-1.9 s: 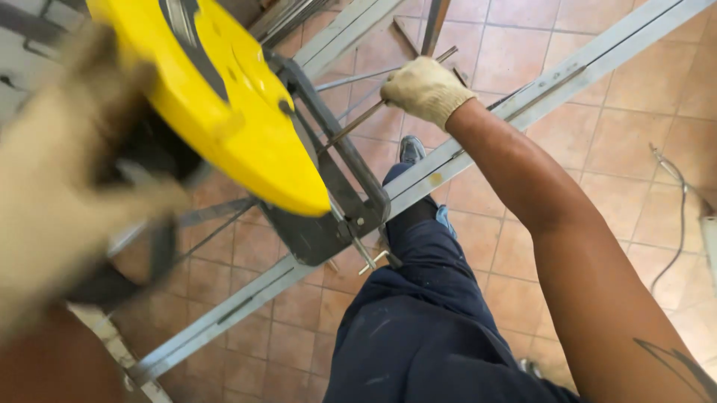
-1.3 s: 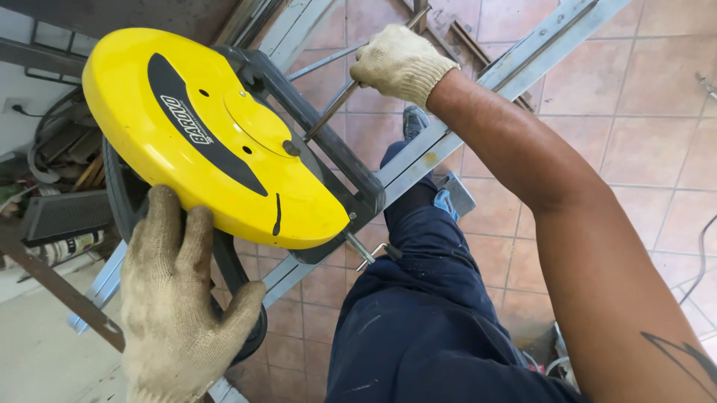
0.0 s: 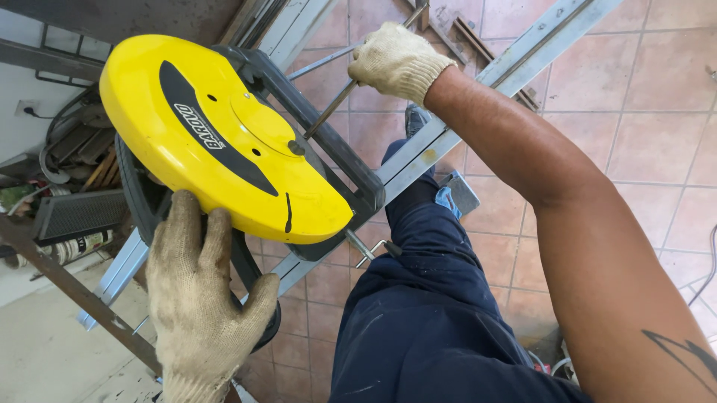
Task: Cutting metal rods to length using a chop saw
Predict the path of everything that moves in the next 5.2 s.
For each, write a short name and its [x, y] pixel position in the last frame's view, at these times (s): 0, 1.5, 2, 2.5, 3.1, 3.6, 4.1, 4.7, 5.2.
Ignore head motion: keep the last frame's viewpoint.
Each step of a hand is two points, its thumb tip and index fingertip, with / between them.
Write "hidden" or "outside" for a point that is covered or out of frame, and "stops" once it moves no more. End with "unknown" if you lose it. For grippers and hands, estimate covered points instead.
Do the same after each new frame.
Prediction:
chop saw with yellow blade guard: [224, 146] [225, 150] [210, 161] [212, 164] [194, 188] [172, 228] [171, 232] [164, 235] [161, 228]
short metal rod: [364, 74] [361, 76] [416, 49] [532, 97] [509, 103] [475, 136] stops
left hand: [273, 276]/[223, 215] [277, 276]/[227, 214] [267, 269]/[217, 211] [264, 282]/[213, 214] [259, 287]/[210, 220] [249, 275]/[199, 220] [252, 273]/[199, 221] stops
right hand: [371, 82]/[365, 75] [363, 80]/[376, 72] [354, 43]/[354, 46] [514, 78]/[513, 79] [506, 79]/[523, 86] [365, 281]/[370, 266] [356, 279]/[367, 251] [352, 268]/[366, 255] [359, 246]/[355, 261]

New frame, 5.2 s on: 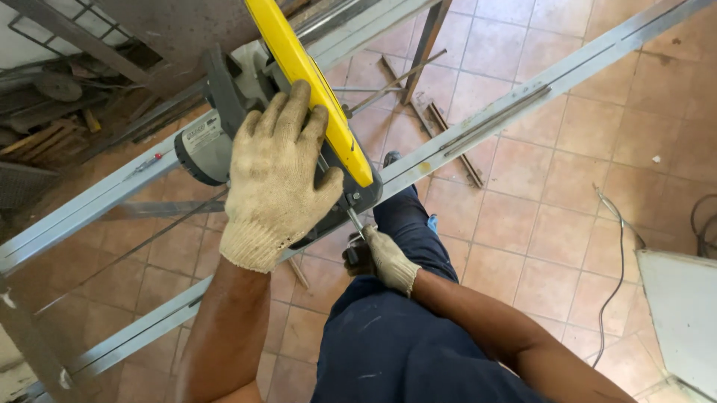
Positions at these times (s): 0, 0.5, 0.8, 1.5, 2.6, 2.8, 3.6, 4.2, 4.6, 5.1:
chop saw with yellow blade guard: [286, 101] [282, 103] [277, 107] [263, 104] [243, 126] [243, 126] [229, 130] [254, 113] [273, 106] [304, 106]
left hand: [338, 170]/[320, 108] [339, 168]/[320, 105] [341, 166]/[320, 106] [335, 163]/[319, 107] [295, 210]/[223, 168] [281, 199]/[212, 154] [237, 117]/[163, 100] [323, 94]/[284, 85] [341, 139]/[314, 80] [350, 152]/[329, 102]
right hand: [365, 224]/[357, 240] [344, 232]/[355, 232] [353, 231]/[354, 239] [351, 235]/[358, 225] [235, 179]/[205, 157] [224, 155]/[201, 139] [225, 147]/[181, 108] [301, 102]/[296, 29] [366, 158]/[360, 122] [392, 109]/[390, 95]

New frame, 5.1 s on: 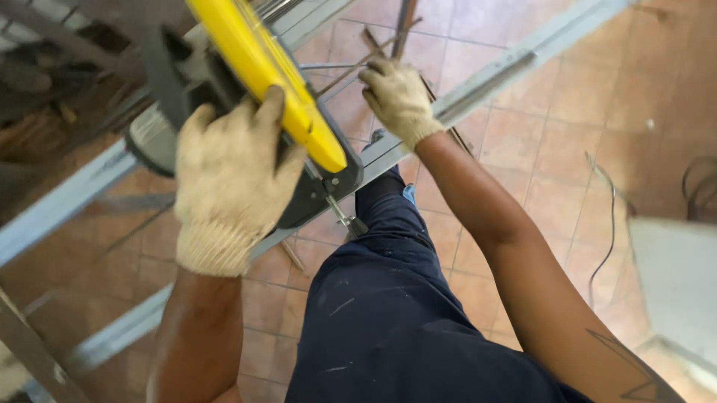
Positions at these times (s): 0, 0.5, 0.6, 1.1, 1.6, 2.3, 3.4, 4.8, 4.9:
chop saw with yellow blade guard: [247, 95] [211, 113] [205, 110] [200, 108] [203, 103] [204, 102] [202, 104] stops
long metal rod: [160, 213] [179, 196] stops
left hand: [304, 144]/[275, 88] [304, 144]/[273, 99] [298, 146]/[268, 101] [303, 154]/[273, 104] [307, 159]/[274, 106] [307, 161]/[275, 108] [304, 160]/[274, 111] stops
right hand: [363, 89]/[359, 74] [348, 78]/[352, 72] [348, 77]/[350, 73] [354, 77]/[348, 72] [347, 81]/[349, 72] [351, 79]/[350, 71] [349, 84]/[346, 73] [351, 76]/[348, 72] [350, 75]/[347, 71]

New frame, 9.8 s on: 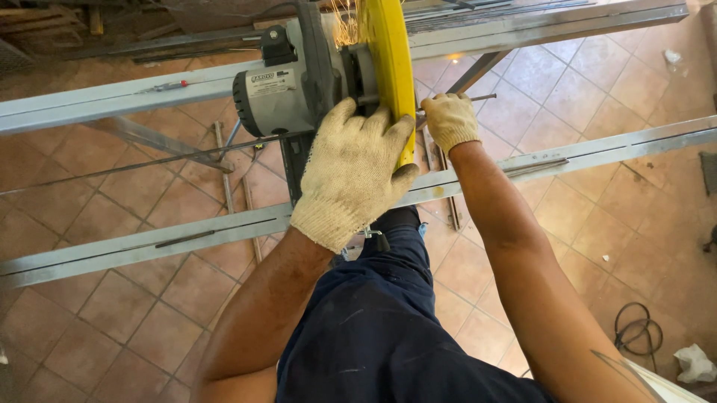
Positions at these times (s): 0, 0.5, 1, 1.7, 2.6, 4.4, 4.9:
long metal rod: [230, 147] [230, 146] [229, 148] [229, 148] [250, 135] stops
short metal rod piece: hidden hidden hidden hidden [461, 101] [415, 125] [398, 128]
right hand: [431, 114]/[427, 110] [431, 115]/[427, 111] [432, 115]/[428, 111] [435, 115]/[429, 112] [437, 113]/[429, 108] [416, 138]/[412, 130] [396, 135]/[395, 127]

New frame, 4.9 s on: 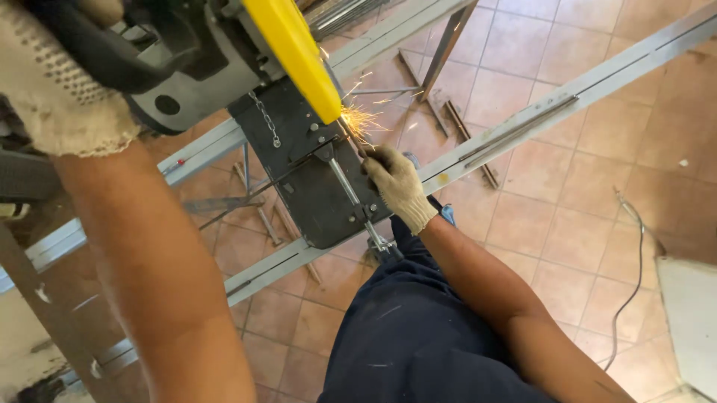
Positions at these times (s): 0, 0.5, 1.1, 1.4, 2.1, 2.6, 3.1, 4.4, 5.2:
chop saw with yellow blade guard: hidden hidden [273, 48] [297, 47] [326, 40] [303, 49] stops
short metal rod piece: [363, 154] [361, 154] [362, 154] [366, 164] [372, 166] [417, 158] [432, 97] [367, 169] [370, 170]
right hand: [363, 163]/[361, 153] [363, 165]/[363, 156] [366, 162]/[356, 167] [369, 165]/[360, 180] [377, 169]/[373, 175] [416, 151]/[404, 145] [420, 158]/[431, 120] [371, 172]/[364, 161] [370, 173]/[362, 172]

